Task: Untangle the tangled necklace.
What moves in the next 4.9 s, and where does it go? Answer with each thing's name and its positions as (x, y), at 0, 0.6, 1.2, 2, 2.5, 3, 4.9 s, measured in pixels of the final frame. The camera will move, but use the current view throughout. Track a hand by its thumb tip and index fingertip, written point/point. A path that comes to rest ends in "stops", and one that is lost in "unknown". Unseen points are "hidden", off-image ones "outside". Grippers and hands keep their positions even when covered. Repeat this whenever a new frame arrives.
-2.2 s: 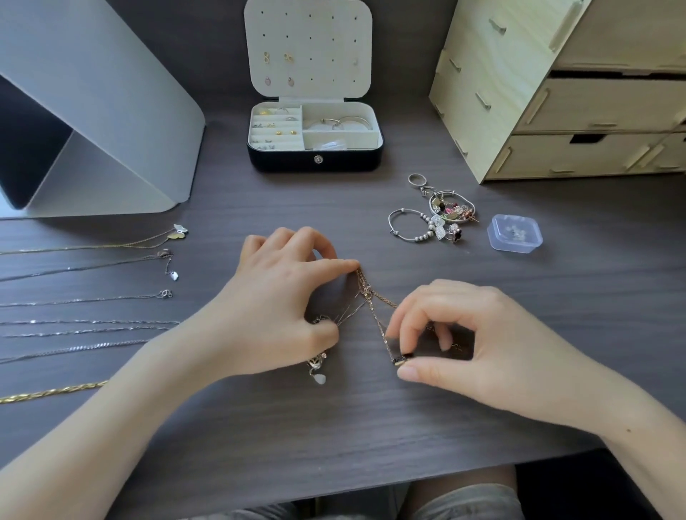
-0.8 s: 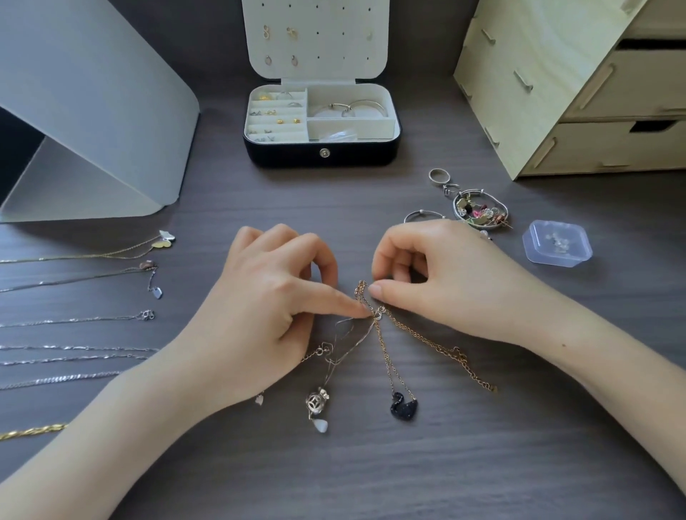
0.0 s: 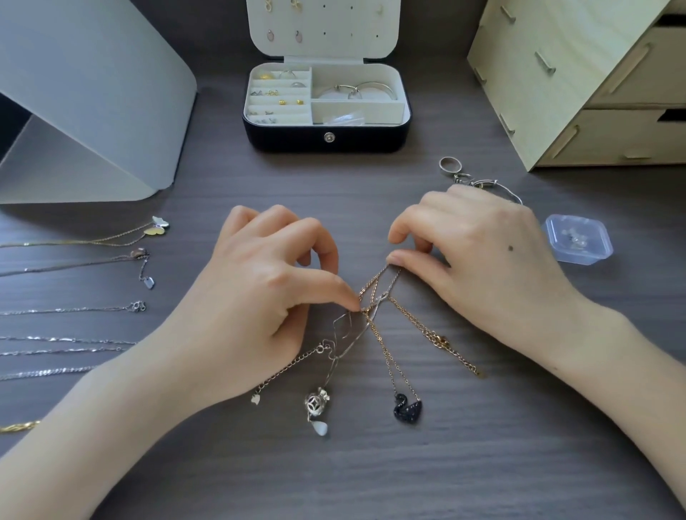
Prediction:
gold swan pendant necklace: (373, 306) (372, 313) (377, 321) (366, 317) (359, 315) (355, 328) (358, 299)
silver rose pendant necklace: (362, 322) (346, 329) (352, 349) (340, 342) (319, 329) (356, 337) (366, 327)
left hand: (284, 286)/(358, 308) (307, 282)/(330, 284) (326, 431)/(309, 418) (325, 376)/(317, 320) (305, 319)/(293, 327) (310, 397)/(309, 392) (279, 293)/(351, 298)
right hand: (392, 252)/(404, 243) (391, 418)/(396, 382) (399, 376)/(421, 373) (327, 328)/(349, 325) (290, 413)/(279, 363) (405, 421)/(401, 417) unknown

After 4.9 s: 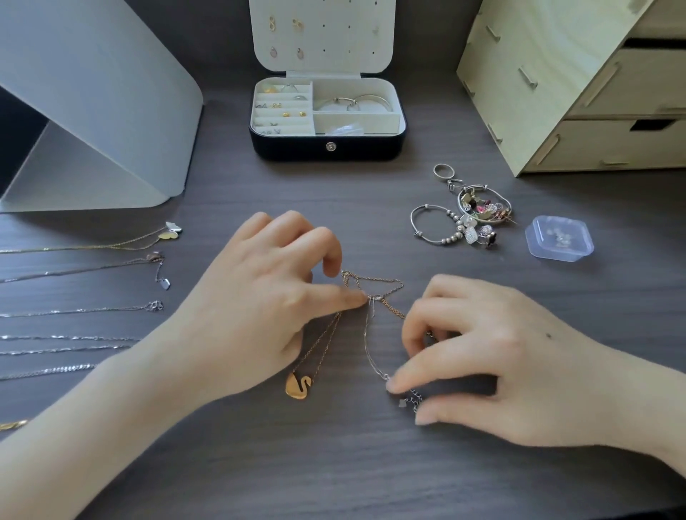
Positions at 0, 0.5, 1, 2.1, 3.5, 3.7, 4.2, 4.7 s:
gold swan pendant necklace: (362, 295) (360, 302) (360, 300) (361, 299) (394, 312) (393, 310) (389, 307) (385, 306)
silver rose pendant necklace: (370, 322) (374, 329) (373, 322) (376, 305) (388, 287) (385, 285) (381, 285) (376, 291)
left hand: (290, 290)/(355, 295) (287, 289)/(354, 299) (279, 290)/(353, 296) (290, 294)/(359, 316) (362, 292)/(349, 304) (365, 287)/(346, 302) (356, 292)/(348, 299) (359, 283)/(348, 289)

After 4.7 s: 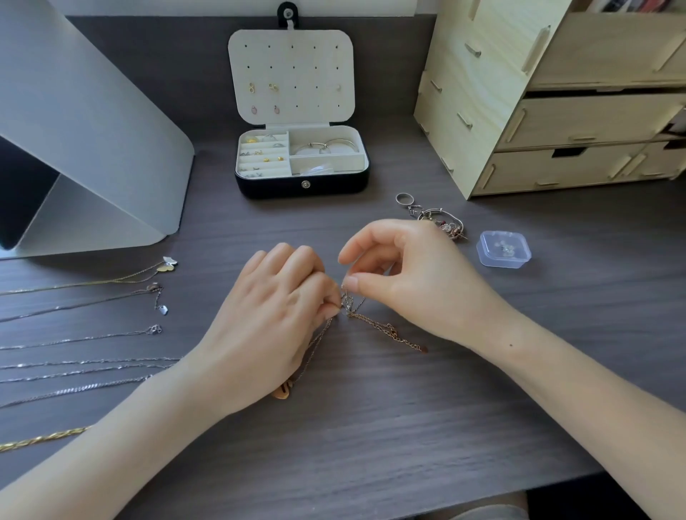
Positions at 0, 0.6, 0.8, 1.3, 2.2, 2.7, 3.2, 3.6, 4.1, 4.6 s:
gold swan pendant necklace: (356, 315) (352, 316) (354, 316) (325, 330) (366, 327) (373, 340) (376, 346) (382, 296) (352, 336) (358, 342)
silver rose pendant necklace: (346, 302) (341, 313) (343, 313) (336, 311) (372, 351) (384, 364) (387, 364) (385, 319) (371, 322) (372, 334)
left hand: (332, 297)/(324, 303) (337, 288)/(333, 292) (336, 290)/(329, 295) (336, 286)/(331, 292) (350, 319)/(343, 326) (350, 338)/(346, 348) (337, 358)/(356, 326) (334, 359)/(335, 302) (337, 360)/(334, 316) (357, 393)/(365, 359)
right hand: (340, 281)/(337, 264) (361, 296)/(317, 269) (374, 290)/(329, 242) (342, 316)/(343, 313) (422, 400)/(422, 409) (422, 366)/(435, 363) (397, 311)/(411, 319) (438, 291)/(447, 302) (387, 386)/(383, 396) (394, 333)/(400, 342)

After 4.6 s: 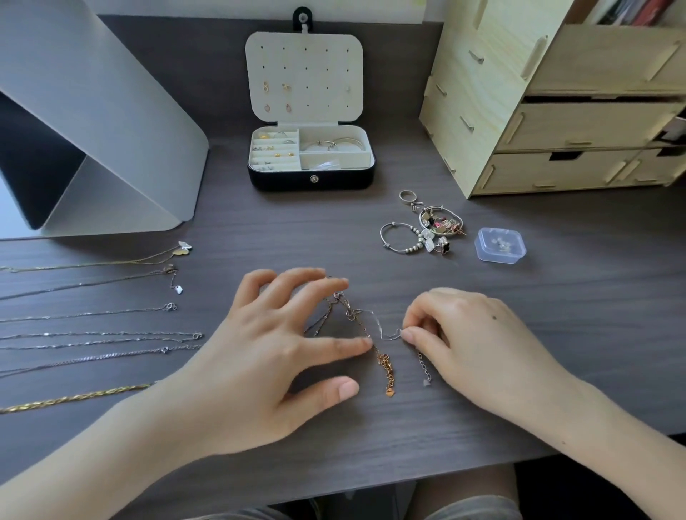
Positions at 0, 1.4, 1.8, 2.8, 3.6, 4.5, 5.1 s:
gold swan pendant necklace: (359, 324) (365, 313) (365, 299) (344, 295) (331, 308) (311, 301) (321, 304)
silver rose pendant necklace: (373, 319) (355, 333) (349, 329) (334, 320) (342, 336) stops
left hand: (357, 369)/(366, 341) (307, 331)/(303, 299) (311, 341)/(306, 291) (312, 245)/(298, 243) (280, 302)/(262, 322) (259, 262)/(247, 275) (263, 311)/(245, 326)
right hand: (394, 317)/(399, 326) (435, 321)/(439, 319) (450, 294)/(443, 289) (354, 376)/(356, 374) (361, 285)/(369, 289) (336, 338)/(332, 326) (336, 308)/(339, 299)

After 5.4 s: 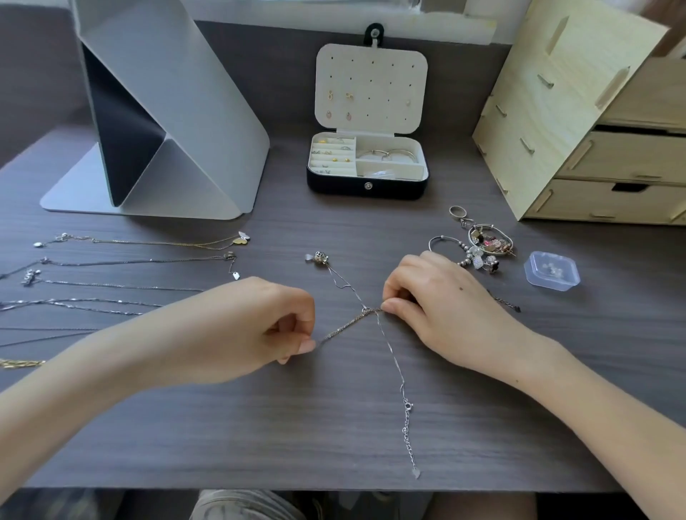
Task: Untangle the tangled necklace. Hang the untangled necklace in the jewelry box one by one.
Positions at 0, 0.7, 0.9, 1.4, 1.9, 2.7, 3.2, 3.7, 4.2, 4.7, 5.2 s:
gold swan pendant necklace: (367, 313) (367, 306) (365, 306) (367, 305) (374, 297) (363, 277) (333, 281) (340, 290) (329, 299) (257, 109) (175, 224)
silver rose pendant necklace: (388, 343) (388, 343) (388, 343) (382, 334) (384, 334) (378, 338) (363, 323) (365, 330) stops
left hand: (319, 333)/(302, 342) (328, 336)/(321, 344) (329, 329)/(322, 339) (320, 322)/(320, 331) (307, 317)/(318, 327) (307, 315)/(321, 327) (297, 303)/(308, 315) (294, 319)/(302, 330) (325, 288)/(335, 297) (159, 66)/(165, 66) (89, 204)/(85, 209)
right hand: (376, 296)/(385, 302) (378, 278)/(376, 281) (353, 267)/(366, 262) (338, 245)/(348, 239) (380, 255)/(388, 239) (367, 185)/(372, 193) (379, 277)/(376, 269) (314, 242)/(314, 239) (319, 234)/(306, 249) (376, 161)/(358, 189) (250, 207)/(253, 208)

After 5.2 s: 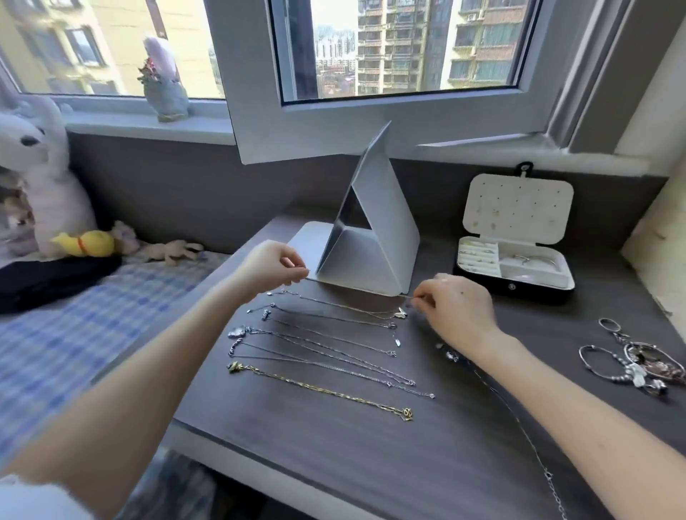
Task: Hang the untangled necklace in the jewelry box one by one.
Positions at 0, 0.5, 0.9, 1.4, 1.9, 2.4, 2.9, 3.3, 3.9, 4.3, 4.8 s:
silver rose pendant necklace: (509, 413) (509, 413) (509, 413) (509, 413) (509, 413) (509, 413) (509, 413) (511, 419) (507, 399) (557, 306) (588, 304)
white perforated earring panel of jewelry box: (518, 209) (518, 209) (518, 209) (514, 209) (509, 209) (507, 211) (517, 255) stops
left hand: (307, 271)/(304, 275) (305, 281)/(298, 267) (444, 279)/(440, 283) (486, 198)/(498, 176) (488, 188)/(498, 162) (499, 155)/(512, 176) (482, 273)/(479, 277) (465, 360)/(455, 349) (469, 314)/(467, 329) (491, 325)/(478, 333) (565, 292)/(573, 304)
right hand: (413, 290)/(411, 290) (448, 297)/(441, 294) (543, 290)/(538, 295) (530, 181)/(529, 177) (526, 173)/(523, 176) (533, 185)/(533, 185) (497, 327)/(500, 331) (488, 355)/(485, 358) (483, 341)/(480, 352) (584, 306)/(573, 324) (561, 277)/(566, 305)

